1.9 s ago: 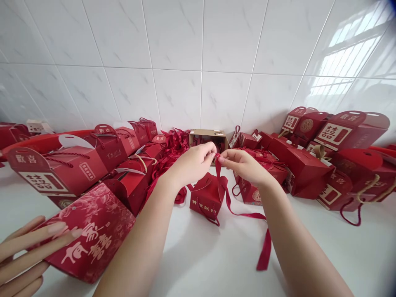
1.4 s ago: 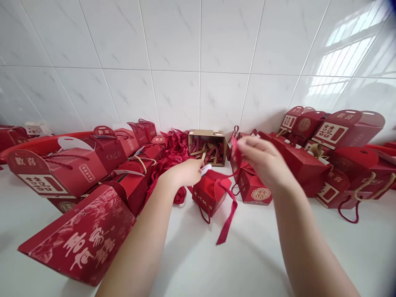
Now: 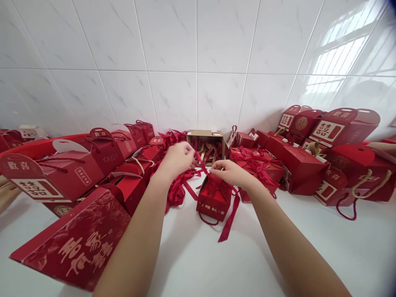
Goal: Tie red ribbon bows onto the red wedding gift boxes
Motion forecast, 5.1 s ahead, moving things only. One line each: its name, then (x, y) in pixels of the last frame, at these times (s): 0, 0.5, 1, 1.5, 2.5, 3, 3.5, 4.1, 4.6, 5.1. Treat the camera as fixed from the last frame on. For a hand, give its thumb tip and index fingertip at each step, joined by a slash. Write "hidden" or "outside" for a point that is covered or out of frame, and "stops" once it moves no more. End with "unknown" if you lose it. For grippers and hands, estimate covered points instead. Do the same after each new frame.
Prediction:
small red cube gift box with cord handles: (214, 199) (215, 200) (213, 216) (212, 234) (213, 262) stops
red satin ribbon: (213, 176) (216, 179) (219, 205) (214, 219) (216, 234) (213, 231) (214, 228) (216, 256) (214, 278) (207, 287)
left hand: (193, 153)/(193, 156) (197, 155)/(196, 152) (203, 197)/(198, 202) (195, 210)/(172, 220) (187, 234)/(168, 246) (168, 248)/(165, 257) (152, 216)/(162, 205) (148, 201)/(158, 184) (192, 166)/(197, 154) (202, 180)/(213, 201)
right hand: (209, 173)/(213, 176) (218, 182)/(225, 178) (225, 207)/(229, 193) (245, 209)/(265, 221) (254, 227)/(269, 239) (256, 255)/(259, 259) (271, 215)/(266, 218) (302, 190)/(290, 190) (264, 168)/(250, 171) (241, 181)/(232, 176)

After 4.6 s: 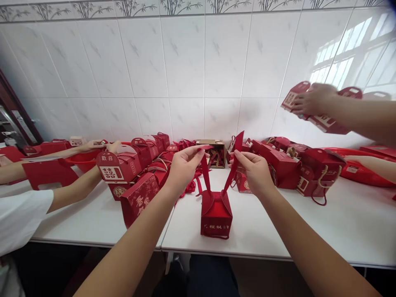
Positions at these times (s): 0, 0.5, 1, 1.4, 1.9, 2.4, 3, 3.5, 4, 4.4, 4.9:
small red cube gift box with cord handles: (216, 214) (216, 214) (216, 214) (216, 214) (216, 214) (215, 213) (219, 217) (220, 229) (219, 226) (219, 226) (218, 220)
red satin ribbon: (215, 193) (213, 193) (219, 173) (214, 182) (214, 201) (215, 201) (217, 207) (220, 205) (220, 210) (219, 207) (218, 208)
left hand: (207, 149)/(208, 147) (211, 153)/(215, 164) (216, 171)/(217, 178) (214, 172)/(213, 186) (170, 201)/(164, 212) (211, 200)/(201, 197) (202, 220)/(200, 225) (214, 211)/(223, 207) (218, 213)/(223, 214) (217, 212)/(217, 212) (201, 206)/(196, 208)
right hand: (234, 151)/(232, 155) (225, 155)/(223, 157) (222, 166)/(221, 175) (226, 178)/(217, 178) (269, 199)/(271, 203) (225, 199)/(224, 194) (238, 200)/(239, 207) (219, 209)/(221, 215) (225, 214)/(228, 214) (226, 213)/(226, 213) (236, 210)/(236, 211)

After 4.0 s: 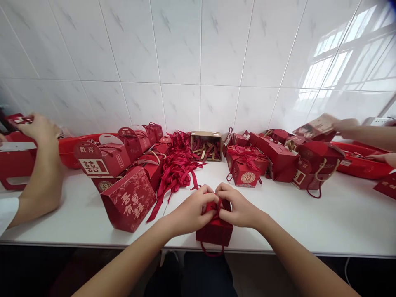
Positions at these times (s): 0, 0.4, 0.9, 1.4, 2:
left hand: (214, 211)/(220, 212) (213, 209)/(212, 210) (196, 203)/(190, 205) (207, 192)/(200, 201) (200, 188)/(200, 182)
right hand: (222, 212)/(225, 211) (222, 210)/(222, 210) (233, 206)/(233, 207) (232, 214)/(237, 214) (237, 203)/(241, 204)

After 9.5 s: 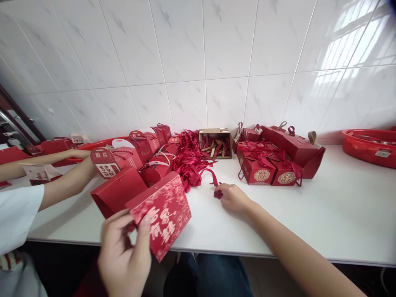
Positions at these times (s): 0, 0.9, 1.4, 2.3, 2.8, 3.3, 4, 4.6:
red floral gift box with gold characters: (161, 214) (201, 200) (201, 200) (201, 200) (201, 200) (204, 200) (239, 242) (238, 247)
red leather strap with flower-shaped end: (218, 191) (263, 264) outside outside outside (262, 294) (243, 245) (238, 251)
left hand: (154, 217)/(147, 215) (203, 265)/(201, 256) outside unknown
right hand: (225, 197)/(216, 193) (266, 262)/(261, 263) outside outside outside outside (244, 238)/(240, 236) (244, 243)/(238, 244)

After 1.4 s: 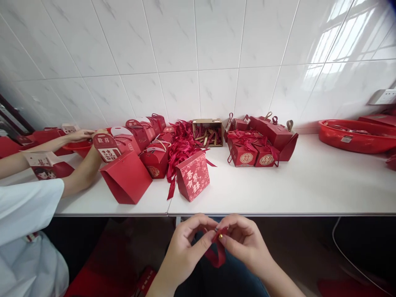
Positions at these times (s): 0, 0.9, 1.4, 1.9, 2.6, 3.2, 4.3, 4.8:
red floral gift box with gold characters: (193, 177) (193, 177) (193, 177) (195, 176) (220, 200) (219, 203) (225, 202) (229, 200)
red leather strap with flower-shaped end: (217, 247) (213, 248) (239, 244) (231, 222) (221, 195) (217, 198) (221, 209) (210, 212)
right hand: (220, 238)/(219, 234) (215, 251)/(211, 245) (232, 251)/(233, 249) (261, 255)/(259, 268) (224, 195)/(220, 193) (223, 198)/(218, 197) (232, 202)/(240, 201) (229, 203)/(241, 204)

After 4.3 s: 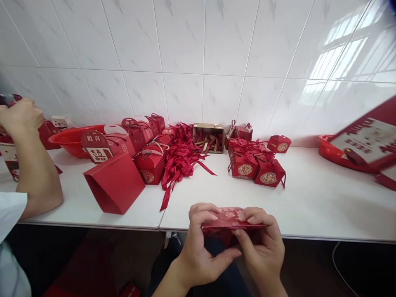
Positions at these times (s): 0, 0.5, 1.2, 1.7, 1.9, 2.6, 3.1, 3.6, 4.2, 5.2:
red floral gift box with gold characters: (229, 223) (233, 220) (234, 222) (222, 237) (224, 240) (228, 237) (227, 235) (224, 239) (223, 236) (228, 228)
red leather strap with flower-shaped end: (229, 237) (215, 239) (209, 237) (203, 252) (197, 240) (208, 250) (214, 258) (216, 260) (217, 265) (219, 230)
left hand: (236, 247)/(218, 220) (208, 242)/(206, 233) (205, 241)/(203, 250) (191, 244)/(188, 234) (196, 238)/(182, 222) (200, 235)/(216, 238) (214, 244)/(227, 245) (216, 252)/(228, 256) (213, 260)/(217, 234) (217, 232)/(215, 214)
right hand: (239, 225)/(250, 226) (236, 226)/(251, 230) (236, 228)/(250, 230) (224, 258)/(239, 262) (225, 264)/(242, 271) (227, 256)/(242, 263) (231, 254)/(244, 259) (231, 254)/(245, 252) (233, 255)/(244, 259) (232, 238)/(241, 235)

